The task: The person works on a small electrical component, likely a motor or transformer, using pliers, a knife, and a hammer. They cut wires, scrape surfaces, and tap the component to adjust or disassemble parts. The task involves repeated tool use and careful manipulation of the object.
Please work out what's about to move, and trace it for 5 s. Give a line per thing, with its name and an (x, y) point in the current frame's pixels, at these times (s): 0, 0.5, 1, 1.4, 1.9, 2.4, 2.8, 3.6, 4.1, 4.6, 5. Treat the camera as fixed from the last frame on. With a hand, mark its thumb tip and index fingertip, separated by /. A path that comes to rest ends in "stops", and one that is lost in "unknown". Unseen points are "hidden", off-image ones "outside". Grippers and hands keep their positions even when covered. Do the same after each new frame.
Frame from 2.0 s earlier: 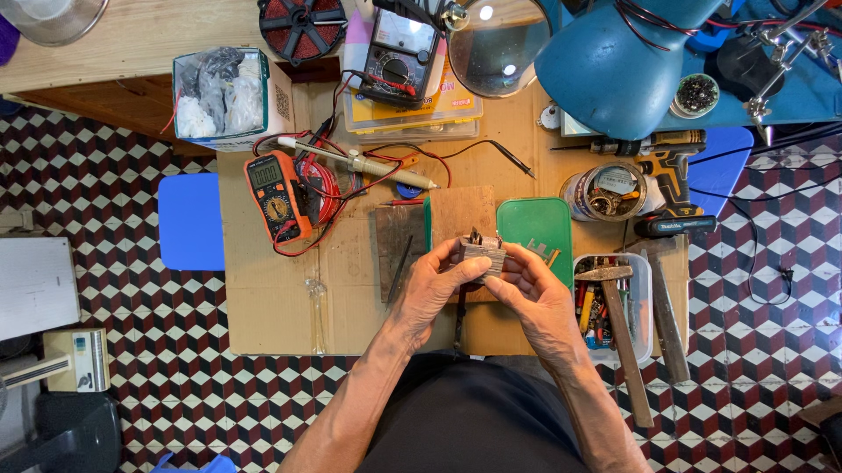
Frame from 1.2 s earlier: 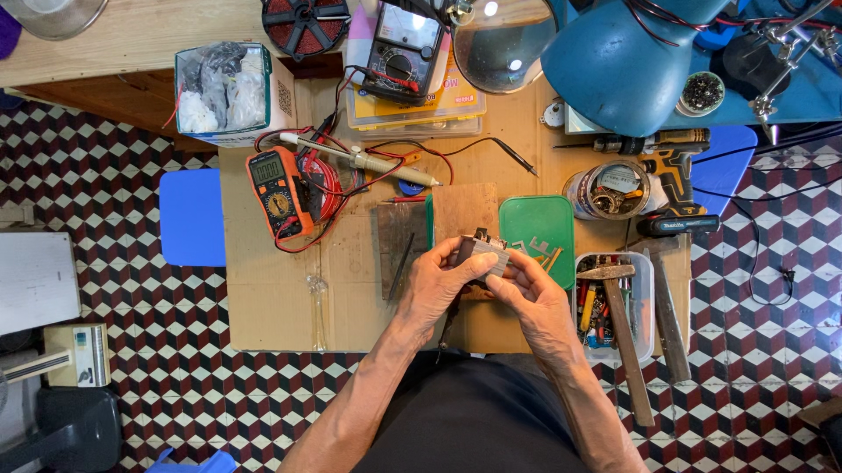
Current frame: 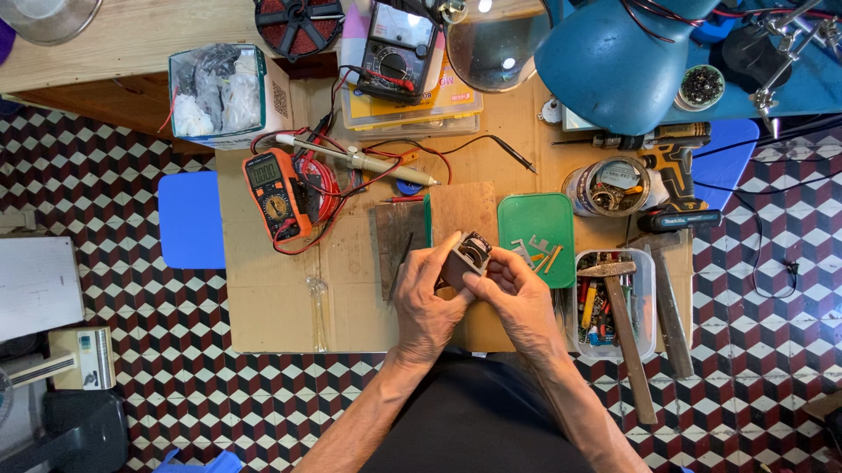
small laminated transformer: (466, 260) (470, 262) (467, 261) (456, 257) (461, 254) (461, 254) (462, 254) (452, 271) (416, 256) (426, 260) (445, 264)
small wooden-handled hammer: (626, 334) (626, 334) (626, 334) (626, 334) (626, 334) (626, 334) (626, 334) (626, 334) (626, 334) (627, 309) (606, 325)
left hand: (483, 282)/(457, 237) (484, 283)/(464, 236) (465, 279)/(463, 240) (469, 277)/(454, 241) (469, 270)/(451, 234) (471, 269)/(452, 235) (476, 274)/(448, 240) (462, 311)/(456, 238) (444, 273)/(431, 248) (451, 272)/(444, 256) (464, 265)/(461, 252)
right hand: (473, 281)/(479, 252) (480, 280)/(479, 252) (485, 282)/(483, 248) (485, 275)/(485, 246) (484, 269)/(486, 254) (488, 266)/(487, 255) (474, 272)/(486, 239) (457, 296)/(463, 252) (542, 292)/(542, 270) (626, 324)/(638, 325) (610, 314)/(613, 316)

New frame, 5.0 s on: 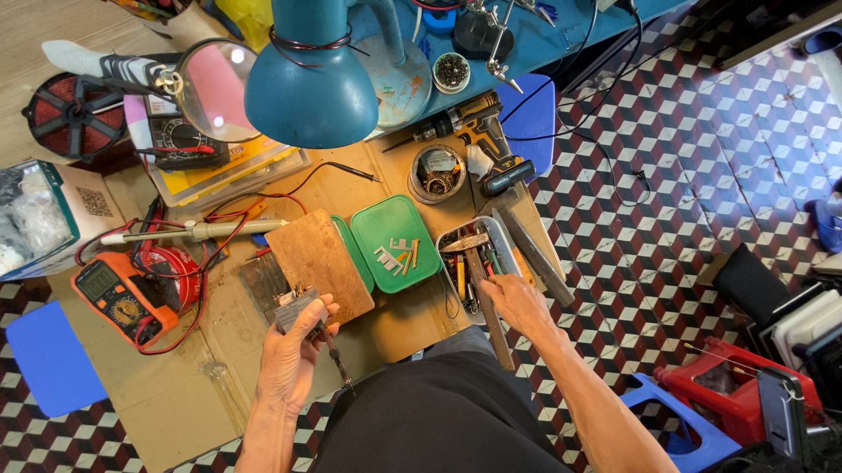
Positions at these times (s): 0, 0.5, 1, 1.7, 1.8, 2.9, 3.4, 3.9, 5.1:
small laminated transformer: (299, 311) (287, 329) (282, 316) (236, 322) (235, 309) hidden (182, 308) (267, 272) (317, 257)
red-handled screwdriver: hidden hidden hidden hidden hidden hidden hidden (426, 277) (406, 276)
small wooden-handled hammer: (485, 298) (487, 288) (476, 271) stops
left hand: (313, 306)/(316, 292) (295, 315)/(296, 303) (295, 311)/(292, 302) (240, 315)/(252, 310) (240, 306)/(252, 300) unknown
right hand: (489, 286)/(496, 286) (478, 262)/(479, 262) (459, 271)/(468, 272) (130, 231)/(156, 220) (41, 157)/(62, 133) outside outside (410, 320)/(417, 295) (425, 301)/(414, 275)

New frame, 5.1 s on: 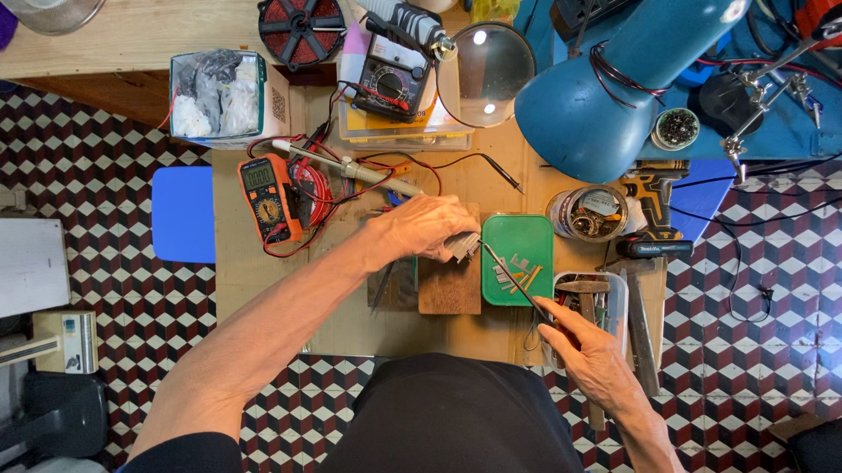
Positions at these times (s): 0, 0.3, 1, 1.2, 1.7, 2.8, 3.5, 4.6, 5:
red-handled screwdriver: (529, 297) (529, 303) (516, 296) (542, 283) (593, 282) (593, 310) stops
orange-handled knife: hidden hidden hidden hidden hidden hidden (684, 334) (507, 283) (507, 283)
left hand: (446, 256)/(478, 232) (447, 259)/(481, 216) (457, 267)/(440, 253) (459, 268)/(447, 259) (460, 267)/(452, 264) stops
right hand: (545, 332)/(541, 302) (545, 334)/(537, 302) (537, 322)/(525, 292) (563, 314)/(558, 290) (609, 303)/(608, 290) (620, 324)/(622, 326) (673, 344)/(681, 340) (508, 293)/(503, 275) (507, 293)/(503, 276)

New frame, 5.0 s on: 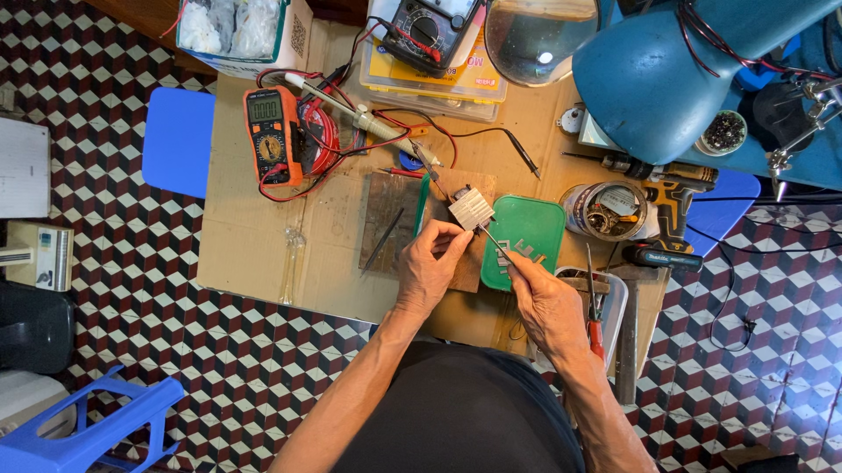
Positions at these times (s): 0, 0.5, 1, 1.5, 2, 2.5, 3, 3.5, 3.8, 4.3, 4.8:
small laminated transformer: (470, 209) (470, 209) (474, 214) (476, 220) (474, 219) (474, 220) (472, 220) (467, 226) stops
orange-handled knife: (514, 263) (514, 264) (513, 261) (516, 261) (513, 257) (508, 261) (509, 262) (515, 267) (500, 246) (494, 253) (488, 253)
left hand: (468, 236)/(461, 236) (467, 235)/(460, 236) (455, 245)/(479, 195) (456, 234)/(494, 212) (454, 231)/(493, 211) (455, 231)/(492, 212) (456, 231)/(491, 210) (463, 244)/(477, 205) (470, 242)/(468, 203) stops
right hand: (512, 274)/(511, 255) (508, 270)/(509, 253) (512, 266)/(509, 255) (516, 272)/(511, 253) (515, 271)/(511, 247) (507, 273)/(502, 255) (510, 273)/(501, 266) (503, 274)/(504, 268) (486, 252)/(492, 241) stops

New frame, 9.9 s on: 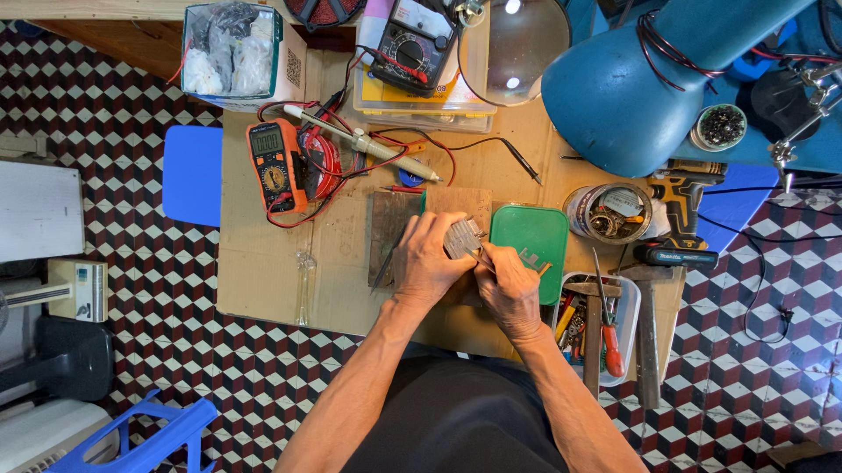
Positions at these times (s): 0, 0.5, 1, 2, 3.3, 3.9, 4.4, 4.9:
small laminated transformer: (462, 238) (462, 241) (454, 237) (450, 252) (400, 256) (365, 218) (373, 225) (330, 240)
orange-handled knife: (484, 264) (488, 264) (631, 312) (664, 325) hidden hidden hidden hidden
left hand: (470, 252)/(459, 218) (469, 255)/(461, 221) (468, 249)/(455, 218) (459, 255)/(442, 231) (395, 256)/(400, 241) (352, 214)/(365, 206) (361, 217)/(380, 212) (319, 237)/(335, 236)
right hand: (483, 261)/(485, 248) (485, 262)/(485, 249) (622, 321)/(624, 319) (660, 352)/(671, 334) (558, 281)/(565, 260) (431, 220)/(432, 204) (379, 200)/(385, 181) (582, 369)/(585, 358)

